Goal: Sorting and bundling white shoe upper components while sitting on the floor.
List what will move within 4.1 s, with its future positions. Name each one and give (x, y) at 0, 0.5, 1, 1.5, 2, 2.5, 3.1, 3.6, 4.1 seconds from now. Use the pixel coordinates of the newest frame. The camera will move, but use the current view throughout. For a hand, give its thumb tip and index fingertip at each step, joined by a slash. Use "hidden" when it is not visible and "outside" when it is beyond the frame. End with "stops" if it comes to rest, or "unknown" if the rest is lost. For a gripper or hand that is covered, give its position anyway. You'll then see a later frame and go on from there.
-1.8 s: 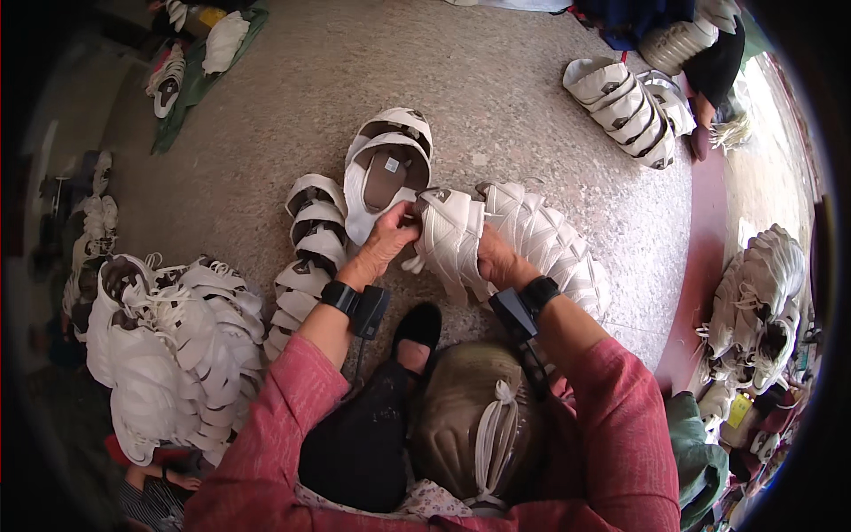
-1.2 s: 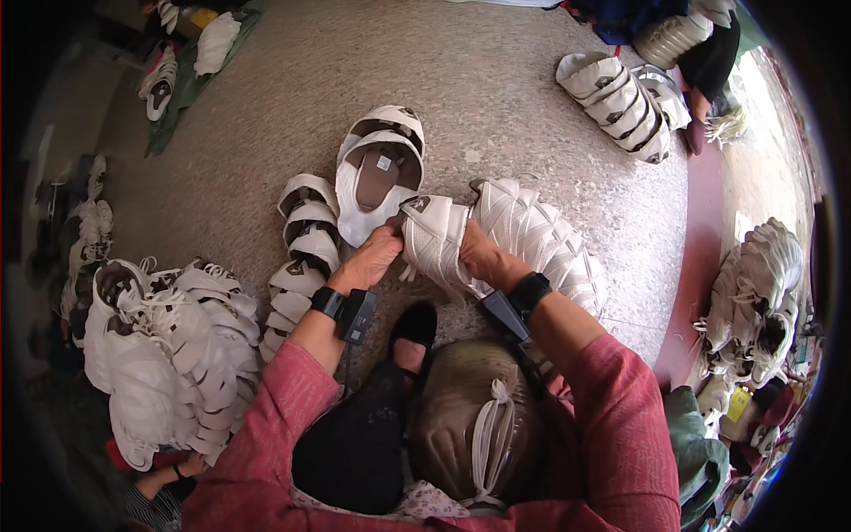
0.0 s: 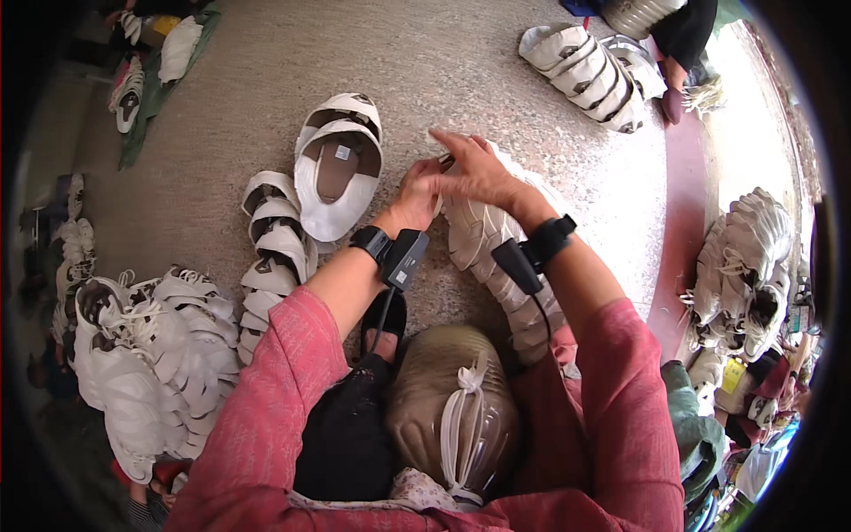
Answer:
small bunch of white shoe uppers: (468, 206) (449, 203) (437, 156) (437, 156) (437, 156) (437, 156) (437, 156) hidden hidden
short stack of white shoe uppers with brown lining: (338, 160) (338, 160) (338, 160) (352, 246) (347, 257) (382, 264) (368, 257) (354, 223) (319, 242)
white shoelace: (439, 165) (349, 160) (378, 201) (432, 168) (422, 194) (412, 201) (415, 185) (414, 162) (379, 264)
left hand: (432, 162)/(444, 161) (275, 155)/(285, 156) (334, 176)/(301, 145) (340, 230)/(349, 216) (367, 271)/(372, 259) (409, 270)/(418, 265) (387, 253)/(403, 249) (353, 217)/(363, 219) (375, 284)/(376, 298)
right hand: (425, 189)/(440, 129) (453, 184)/(440, 152) (390, 194)/(394, 211) (454, 162)/(443, 176) (430, 212)/(438, 223) (419, 222)/(418, 225) (398, 218)/(400, 225) (443, 177)/(439, 143) (404, 246)/(373, 220)

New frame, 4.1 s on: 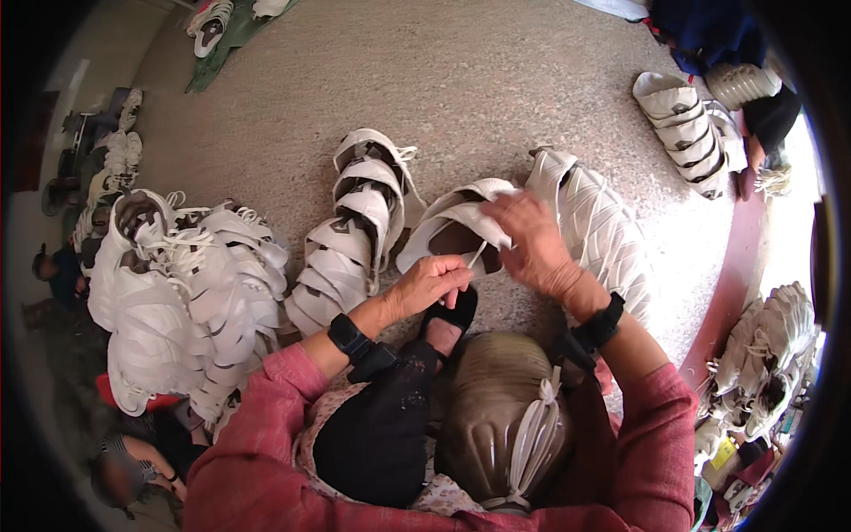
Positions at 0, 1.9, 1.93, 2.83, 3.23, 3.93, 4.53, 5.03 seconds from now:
short stack of white shoe uppers with brown lining: (459, 219) (471, 188) stops
small stack of white shoe uppers with dark logos: (368, 180) (429, 280) (430, 270) (422, 252) (424, 247) (438, 250) (439, 231) (436, 232)
white shoelace: (476, 255) (446, 218) (446, 218) (444, 201) (455, 221) hidden hidden (378, 247)
left hand: (467, 274)/(462, 289) (389, 272)/(405, 249) (391, 259)/(409, 236) (418, 242)/(437, 238) (425, 248)/(439, 242) (445, 246)/(458, 240) (408, 253)/(413, 254) (374, 260)/(374, 263)
right hand: (510, 246)/(490, 211) (457, 208)/(453, 215) (455, 208)/(451, 215) (452, 216)/(447, 220) (457, 235)/(449, 229) (472, 247)/(459, 242) (446, 276)/(424, 256) (417, 284)/(399, 259)

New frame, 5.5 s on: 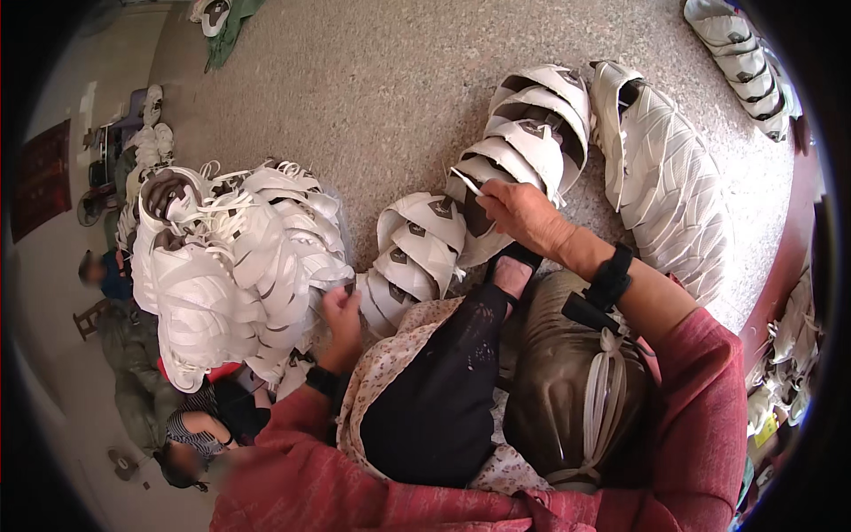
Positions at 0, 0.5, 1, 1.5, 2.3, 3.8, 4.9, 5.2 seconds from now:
stack of white shoe uppers with dark logos: (412, 255) (412, 254) (442, 235) (418, 198) (426, 220) (457, 229) (469, 202) (472, 227)
white shoelace: (467, 182) (467, 186) (472, 199) (468, 192) (494, 177) hidden hidden hidden
left hand: (358, 290)/(348, 285) (417, 288)/(421, 280) (383, 271)/(415, 255) (399, 252)/(426, 230) (443, 267)/(448, 228) (451, 255)/(453, 221) (485, 223)/(480, 187) (472, 240)/(464, 203)
right hand: (488, 205)/(492, 203) (488, 207)/(493, 208) (490, 213)/(493, 211) (477, 209)/(481, 211) (507, 202)/(502, 210) (515, 231)/(488, 202) (511, 234)/(496, 171) (525, 229)/(511, 175)

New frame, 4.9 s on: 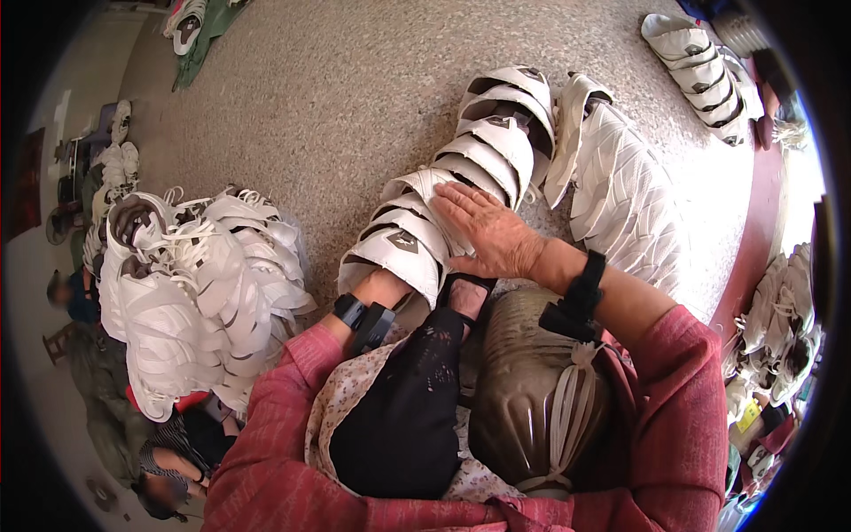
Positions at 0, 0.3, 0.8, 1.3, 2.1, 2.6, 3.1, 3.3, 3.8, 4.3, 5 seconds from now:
long stack of white shoe uppers: (620, 180) (620, 180) (620, 180) (620, 180) (620, 180) (616, 200) (600, 188) (598, 173) (584, 159) (589, 161) (596, 157)
short stack of white shoe uppers with brown lining: (508, 98) (508, 98) (508, 98) (508, 98) (508, 98) (508, 98) (508, 98) (508, 98) (508, 98) (508, 98) (511, 30)
small stack of white shoe uppers with dark logos: (484, 154) (484, 154) (484, 154) (484, 154) (484, 154) (484, 154) (484, 154) (484, 154) (484, 154) (484, 154) (519, 77)
stack of white shoe uppers with dark logos: (402, 237) (405, 260) (415, 221) (433, 212) (464, 215) (460, 212) (460, 212) (458, 214) (450, 209) (456, 212) (459, 156)
white shoelace: hidden hidden hidden (430, 253) (432, 273) hidden hidden hidden hidden hidden (445, 128)
left hand: (432, 248)/(426, 213) (419, 266)/(410, 230) (434, 232)/(420, 199) (426, 260)/(432, 262) (424, 258)/(421, 266) (421, 256)/(421, 260) (431, 251)/(430, 251) (434, 248)/(435, 248) (428, 251)/(425, 260) (468, 278)/(461, 245) (431, 109)/(438, 124)
right hand: (456, 258)/(438, 198) (470, 253)/(454, 200) (448, 277)/(410, 206) (446, 240)/(423, 209) (664, 297)/(655, 287) (656, 298)/(650, 303) (630, 282)/(625, 268) (621, 257)/(614, 241) (625, 250)/(631, 235) (615, 253)/(607, 249) (593, 271)/(599, 268)

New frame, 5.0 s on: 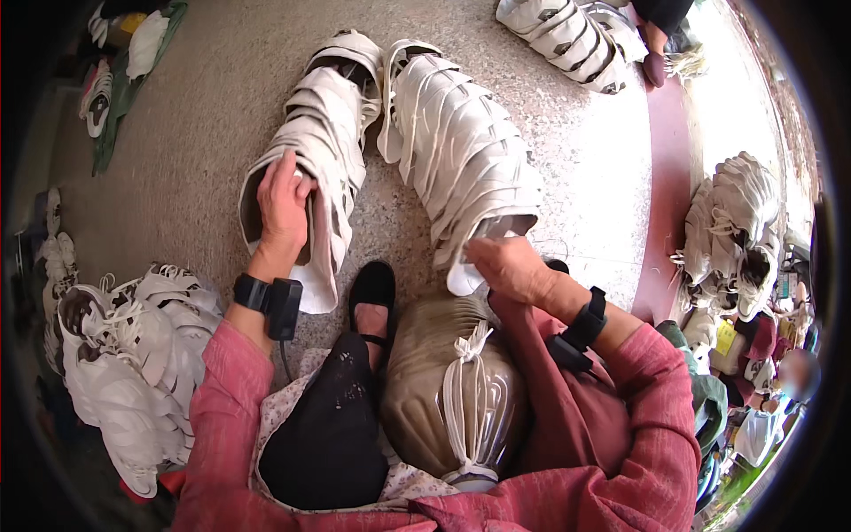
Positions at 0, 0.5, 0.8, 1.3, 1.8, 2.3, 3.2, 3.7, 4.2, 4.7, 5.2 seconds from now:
long stack of white shoe uppers: (459, 153) (466, 153) (463, 153) (462, 143) (459, 146) (468, 142) (468, 142) (464, 148) (428, 151) (439, 125) (439, 125)
short stack of white shoe uppers with brown lining: (343, 64) (354, 71) (348, 77) (348, 77) (335, 75) (349, 78) (324, 84) stops
small stack of white shoe uppers with dark logos: (324, 114) (343, 122) (341, 126) (345, 123) (334, 120) (354, 118) (322, 122) stops
stack of white shoe uppers with dark logos: (303, 197) (347, 216) (348, 215) (352, 214) (338, 198) (376, 205) (355, 208) stops
white shoelace: (298, 173) (346, 275) (365, 267) (438, 206) (382, 252) (399, 237) (475, 175) (488, 247) (473, 302) (431, 133) (396, 171)
left hand: (285, 159)/(295, 170) (351, 299)/(325, 304) (373, 296)/(342, 294) (392, 337)/(358, 330) (398, 307)/(369, 306) (390, 226)/(411, 201) (475, 258)/(475, 261) (479, 269)/(470, 270) (471, 331)/(472, 323) (440, 151)/(433, 202) (370, 116)/(396, 153)
right hand: (478, 261)/(484, 257) (468, 261)/(475, 260) (447, 265)/(446, 257) (436, 220)/(424, 219) (401, 284)/(390, 265) (403, 266)/(427, 279) (474, 228)/(463, 258) (504, 232)/(522, 179) (470, 201)/(470, 162) (451, 219)/(461, 188) (415, 212)/(415, 186)

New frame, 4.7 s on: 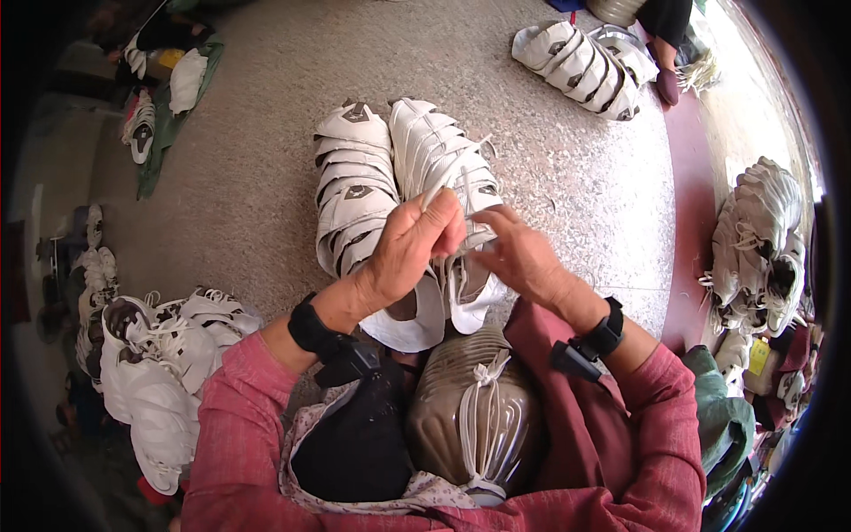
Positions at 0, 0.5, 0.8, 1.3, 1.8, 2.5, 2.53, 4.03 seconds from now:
white shoelace: (445, 180) (421, 212) (437, 235) (433, 237) (446, 256) (419, 244) (419, 246) (429, 204)
left hand: (453, 196)/(450, 241) (393, 165)/(418, 197) (376, 233)/(395, 245) (424, 218)/(442, 207) (394, 231)/(390, 232) (397, 157)/(389, 194) (397, 156)/(388, 192) (422, 178)/(437, 180)
right hand: (475, 255)/(484, 226) (441, 249)/(441, 225) (460, 231)/(453, 247) (448, 248)/(445, 234) (501, 289)/(507, 285) (445, 229)/(451, 250) (447, 241)/(454, 262) (422, 240)/(426, 248)

